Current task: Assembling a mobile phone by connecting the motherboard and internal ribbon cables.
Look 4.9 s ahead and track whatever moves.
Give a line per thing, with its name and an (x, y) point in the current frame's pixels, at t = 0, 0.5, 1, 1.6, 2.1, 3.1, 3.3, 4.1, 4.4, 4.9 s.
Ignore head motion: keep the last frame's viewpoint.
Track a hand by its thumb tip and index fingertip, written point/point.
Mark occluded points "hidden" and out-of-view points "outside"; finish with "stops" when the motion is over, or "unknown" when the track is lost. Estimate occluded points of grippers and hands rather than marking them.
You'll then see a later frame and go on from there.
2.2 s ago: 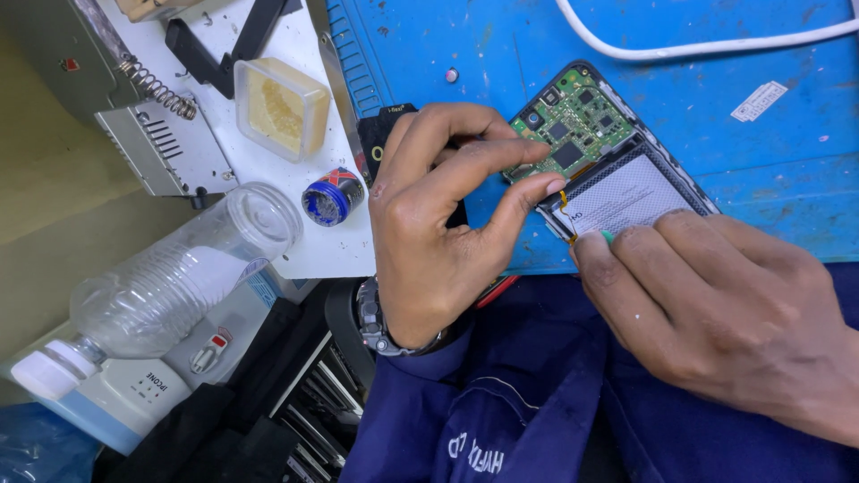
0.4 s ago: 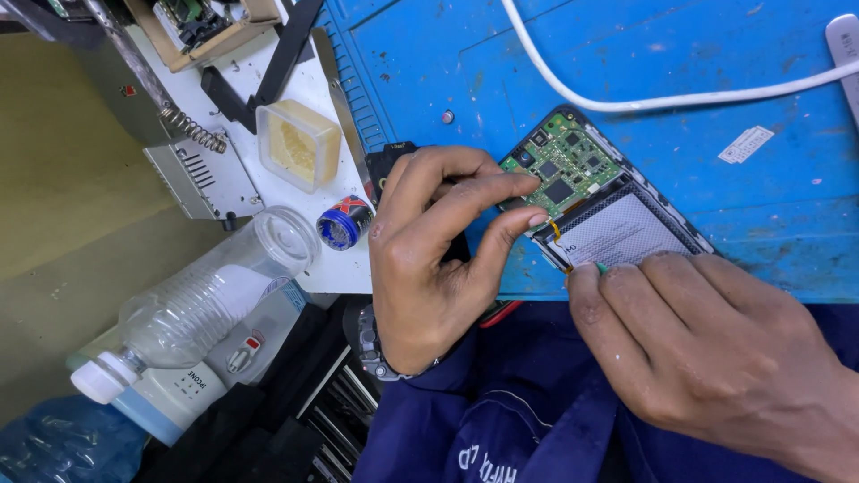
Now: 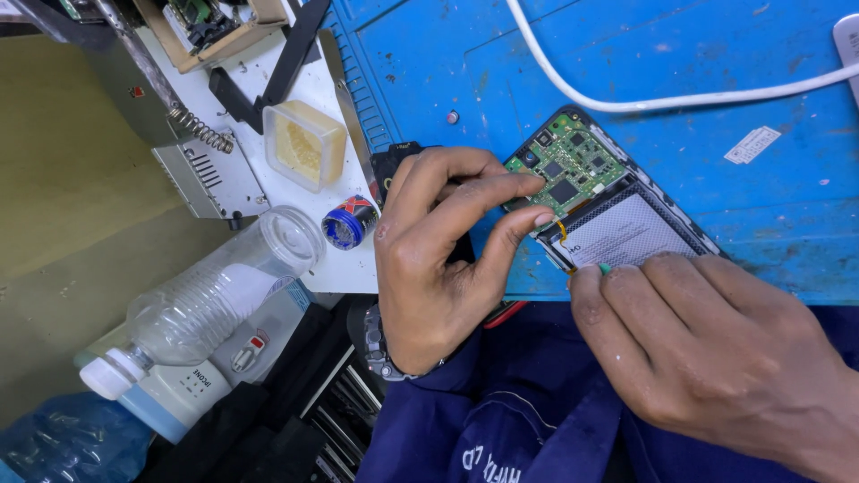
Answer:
opened smartphone with exposed motherboard and battery: (612, 217) (617, 216) (615, 216) (612, 216) (593, 214) (556, 271) (556, 282) outside outside outside
left hand: (542, 212)/(538, 180) (543, 215)/(540, 180) (548, 219)/(537, 180) (553, 200)/(534, 187) (476, 223)/(519, 206) (428, 344)/(441, 341) (443, 406)/(439, 394) outside/(548, 422) outside/(581, 472) outside/(541, 474)
right hand: (595, 302)/(588, 284) (591, 302)/(591, 285) (592, 302)/(591, 285) (584, 288)/(606, 301) (579, 285)/(611, 291) (551, 327)/(574, 263) (570, 322)/(574, 266) outside outside outside

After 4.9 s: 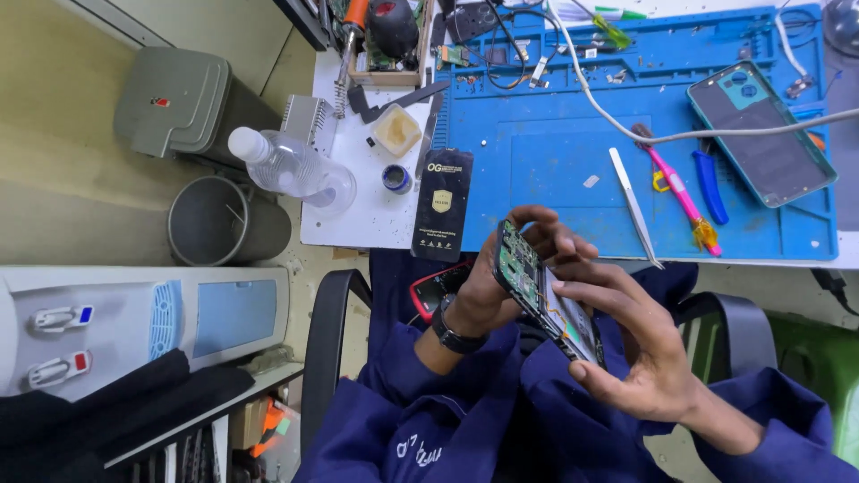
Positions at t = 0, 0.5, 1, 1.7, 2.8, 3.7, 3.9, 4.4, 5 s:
opened smartphone with exposed motherboard and battery: (548, 298) (564, 319) (560, 318) (553, 311) (524, 263) (542, 285) (531, 293) (540, 295) (551, 284)
left hand: (523, 251)/(551, 220) (524, 289)/(539, 294) (520, 295)/(530, 301) (516, 284)/(531, 290) (518, 269)/(546, 256) (529, 279)/(549, 279) (526, 288)/(542, 289) (530, 292)/(551, 290) (539, 284)/(556, 269)
right hand: (573, 365)/(559, 289) (587, 366)/(562, 295) (586, 365)/(556, 296) (583, 360)/(551, 296) (608, 307)/(608, 286) (592, 317)/(586, 306) (591, 339)/(586, 327) (586, 350)/(584, 329) (605, 322)/(601, 306)

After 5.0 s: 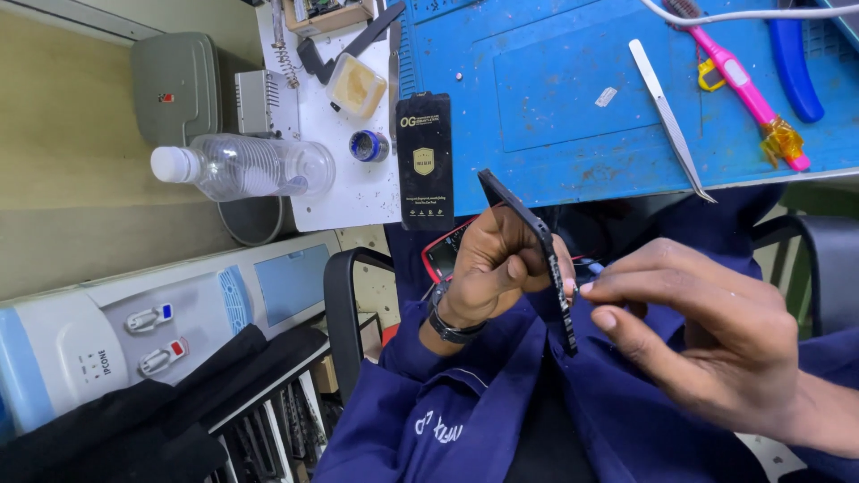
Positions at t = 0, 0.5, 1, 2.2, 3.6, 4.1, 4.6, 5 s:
opened smartphone with exposed motherboard and battery: (537, 259) (540, 260) (545, 257) (543, 252) (545, 253) (546, 252) (544, 254) (518, 254)
left hand: (519, 265)/(546, 236) (528, 269)/(540, 235) (531, 266)/(543, 223) (533, 265)/(536, 228) (534, 263)/(536, 234) (534, 264)/(544, 205) (533, 264)/(540, 236) (503, 258)/(521, 200)
right hand: (595, 315)/(592, 292) (593, 301)/(593, 286) (595, 299)/(588, 277) (593, 291)/(600, 287) (593, 291)/(601, 298) (593, 292)/(602, 291) (593, 298)/(591, 290) (601, 278)/(587, 262)

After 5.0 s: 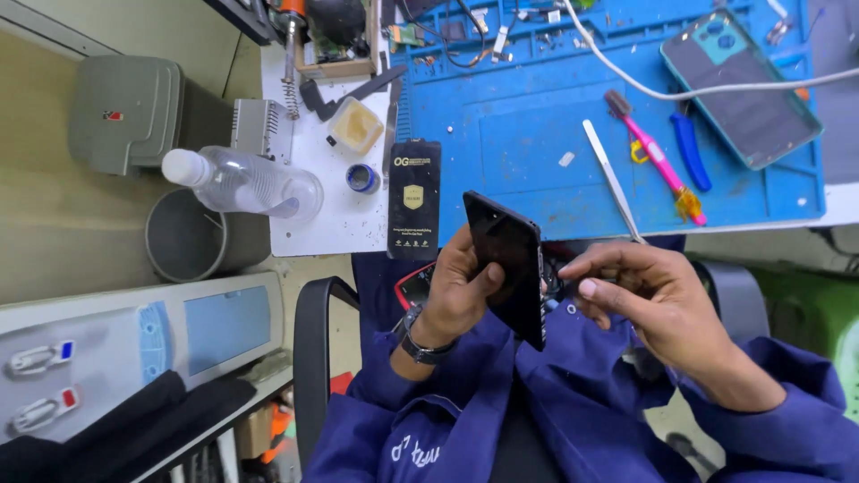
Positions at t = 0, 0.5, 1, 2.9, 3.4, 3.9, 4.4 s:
opened smartphone with exposed motherboard and battery: (507, 268) (447, 234) (450, 233) (439, 290) (474, 288) (494, 312) (500, 311)
left hand: (497, 269)/(508, 224) (439, 224)/(440, 198) (437, 230)/(440, 187) (443, 284)/(472, 243) (442, 299)/(502, 274) (495, 313)/(527, 288) (500, 309)/(532, 289)
right hand: (580, 286)/(566, 274) (622, 254)/(610, 232) outside (648, 312)/(643, 295) (505, 280)/(510, 191) (502, 288)/(490, 225) (506, 284)/(498, 227)

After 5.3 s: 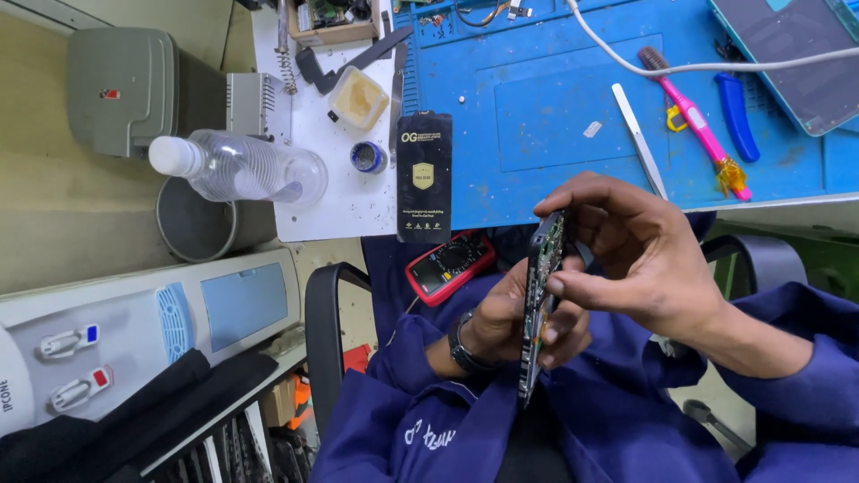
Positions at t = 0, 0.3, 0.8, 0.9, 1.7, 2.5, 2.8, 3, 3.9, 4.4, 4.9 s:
opened smartphone with exposed motherboard and battery: (541, 303) (545, 311) (525, 302) (503, 276) (440, 191) (447, 196) (442, 192) (455, 188) (452, 179) (452, 176) (474, 164)
teal phone back cover: (789, 54) (789, 54) (789, 54) (789, 54) (789, 54) (809, 31) (630, 142) (586, 149) stops
left hand: (537, 305)/(573, 279) (539, 306)/(575, 288) (504, 300)/(549, 278) (487, 277)/(509, 245) (436, 192)/(417, 148) (445, 198)/(430, 163) (441, 194)/(425, 157) (445, 184)/(439, 165) (453, 181)/(433, 140) (455, 177)/(428, 132) (476, 167)/(449, 126)
right hand: (544, 274)/(541, 212) (554, 284)/(541, 216) (589, 281)/(575, 181) (637, 258)/(635, 170) outside (769, 85)/outside (602, 192)/(642, 107) (560, 187)/(590, 115) (826, 118)/(829, 89) outside (844, 157)/outside

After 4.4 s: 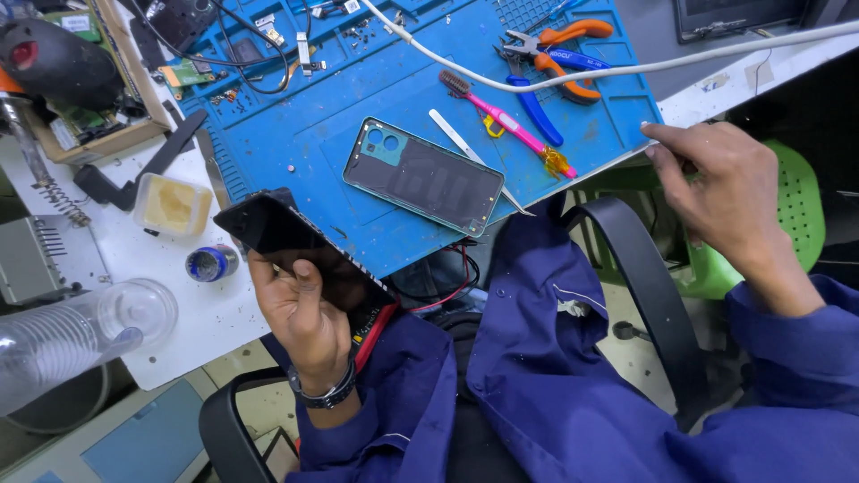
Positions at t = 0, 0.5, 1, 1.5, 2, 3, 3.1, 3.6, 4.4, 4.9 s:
opened smartphone with exposed motherboard and battery: (303, 256) (321, 237) (348, 220) (347, 221) (364, 204) (343, 228) (335, 225) (338, 221) (340, 226) (344, 227)
left hand: (305, 259)/(260, 219) (322, 242)/(279, 207) (344, 225)/(322, 194) (342, 226)/(318, 194) (360, 218)/(334, 187) (276, 243)/(365, 186) (291, 232)/(371, 177) (293, 226)/(375, 165) (296, 239)/(375, 166) (300, 240)/(377, 169)
right hand: (652, 148)/(649, 132) (622, 124)/(661, 92) (621, 120)/(658, 86) (619, 118)/(657, 86) (619, 113)/(656, 85) (618, 114)/(670, 79) (616, 112)/(662, 78) (626, 109)/(672, 77) (619, 81)/(664, 42) (612, 80)/(662, 38)

